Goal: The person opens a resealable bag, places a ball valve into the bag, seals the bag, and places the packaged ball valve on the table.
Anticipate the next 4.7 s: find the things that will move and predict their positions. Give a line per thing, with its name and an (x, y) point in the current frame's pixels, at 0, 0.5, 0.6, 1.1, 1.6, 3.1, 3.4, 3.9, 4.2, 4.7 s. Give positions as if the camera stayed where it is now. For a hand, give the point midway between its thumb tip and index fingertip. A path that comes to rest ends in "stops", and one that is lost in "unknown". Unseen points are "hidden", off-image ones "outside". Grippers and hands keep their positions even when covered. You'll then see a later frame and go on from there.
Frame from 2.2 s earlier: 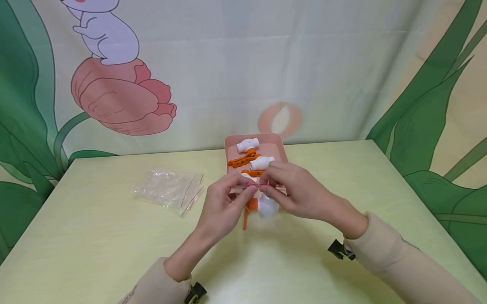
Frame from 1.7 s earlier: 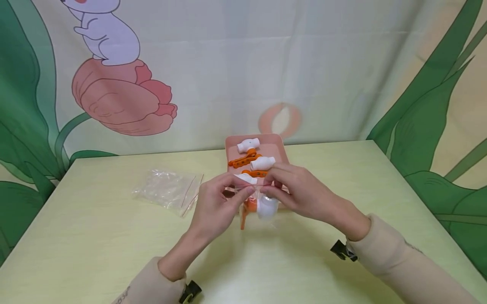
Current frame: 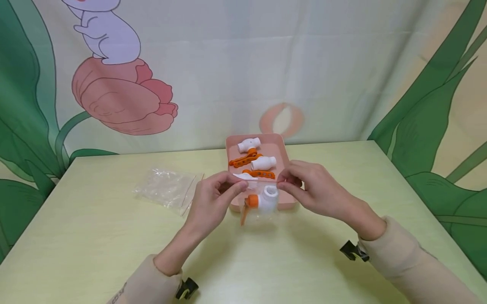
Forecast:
white and orange ball valve in a sealed clear bag: (260, 203) (259, 200) (259, 200) (259, 199) (258, 193) (264, 180) (266, 180) (268, 181) (272, 181) (285, 178)
left hand: (241, 183) (239, 183) (239, 183) (238, 178) (234, 174) (240, 171) (241, 172) (244, 175) (245, 174) (240, 176)
right hand: (270, 185) (270, 180) (269, 179) (271, 171) (262, 179) (256, 180) (258, 179) (261, 179) (264, 178) (275, 175)

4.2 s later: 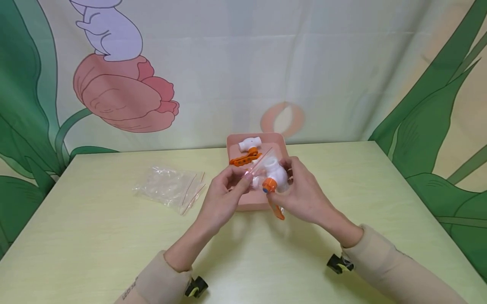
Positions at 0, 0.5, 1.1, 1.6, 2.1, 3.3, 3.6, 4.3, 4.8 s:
white and orange ball valve in a sealed clear bag: (273, 181) (285, 176) (305, 175) (325, 173) (337, 174) (344, 175) (348, 175) (351, 172) (351, 167)
left hand: (246, 173) (241, 175) (240, 184) (240, 189) (240, 191) (235, 200) (228, 195) (205, 179) (192, 181)
right hand: (265, 177) (276, 175) (298, 173) (312, 171) (320, 173) (327, 173) (330, 172) (333, 170) (333, 167)

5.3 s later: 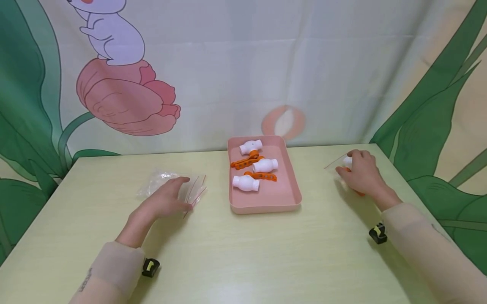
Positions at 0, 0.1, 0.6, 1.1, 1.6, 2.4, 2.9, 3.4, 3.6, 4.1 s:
clear resealable bag with red strip: (177, 189) (177, 189) (175, 190) (175, 188) (175, 187) (181, 187) (194, 185) (221, 182) (226, 182) (237, 183)
left hand: (192, 188) (192, 188) (192, 188) (189, 186) (191, 186) (201, 184) (213, 182) (228, 185) (232, 187) (242, 188)
right hand: (327, 161) (325, 160) (316, 160) (309, 162) (306, 163) (296, 165) (279, 176) (264, 184) (259, 186) (251, 186)

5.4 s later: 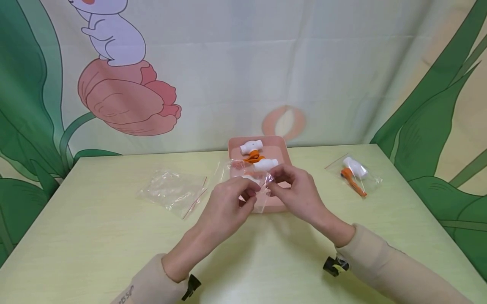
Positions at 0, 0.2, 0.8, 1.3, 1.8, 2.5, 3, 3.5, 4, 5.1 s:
clear resealable bag with red strip: (243, 178) (245, 178) (248, 188) (247, 193) (248, 193) (247, 193) (247, 193) (248, 190) (247, 189) (250, 191)
left hand: (250, 190) (251, 191) (253, 187) (251, 188) (249, 187) (249, 187) (249, 186) (249, 186) (249, 187) (233, 187)

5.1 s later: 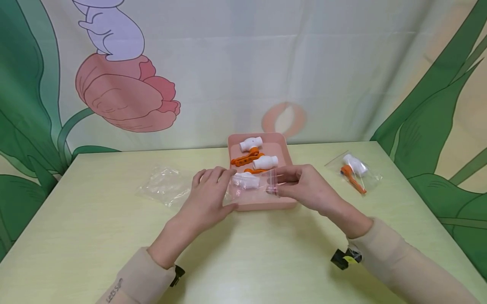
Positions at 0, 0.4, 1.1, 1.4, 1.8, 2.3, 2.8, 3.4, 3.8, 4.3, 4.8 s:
clear resealable bag with red strip: (250, 188) (248, 190) (249, 192) (248, 193) (246, 196) (245, 211) stops
left hand: (233, 185) (242, 187) (246, 189) (244, 189) (242, 192) (241, 198) (243, 200) stops
right hand: (263, 179) (260, 181) (260, 183) (262, 178) (262, 166) (259, 171) (257, 175) (255, 177) (250, 180) (248, 178) (254, 177)

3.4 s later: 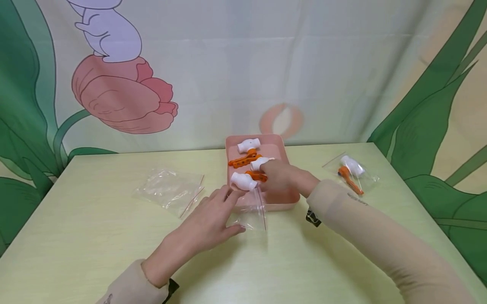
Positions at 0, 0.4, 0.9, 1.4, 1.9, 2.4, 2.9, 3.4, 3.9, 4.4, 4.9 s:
clear resealable bag with red strip: (244, 214) (245, 215) (244, 215) (242, 214) (238, 211) (234, 208) (230, 203) (228, 198) (227, 197) (229, 199) (230, 200)
white ball valve with orange handle: (245, 181) (245, 180) (245, 180) (248, 181) (251, 175) (255, 174) (259, 176) (258, 183) (255, 192) (251, 195) (247, 200)
left hand: (241, 203) (242, 205) (241, 206) (239, 205) (234, 202) (230, 199) (225, 195) (224, 193) (224, 192) (227, 193) (231, 195)
right hand: (252, 178) (248, 181) (246, 179) (252, 178) (254, 174) (258, 172) (262, 173) (260, 178) (256, 182) (253, 185) (250, 189)

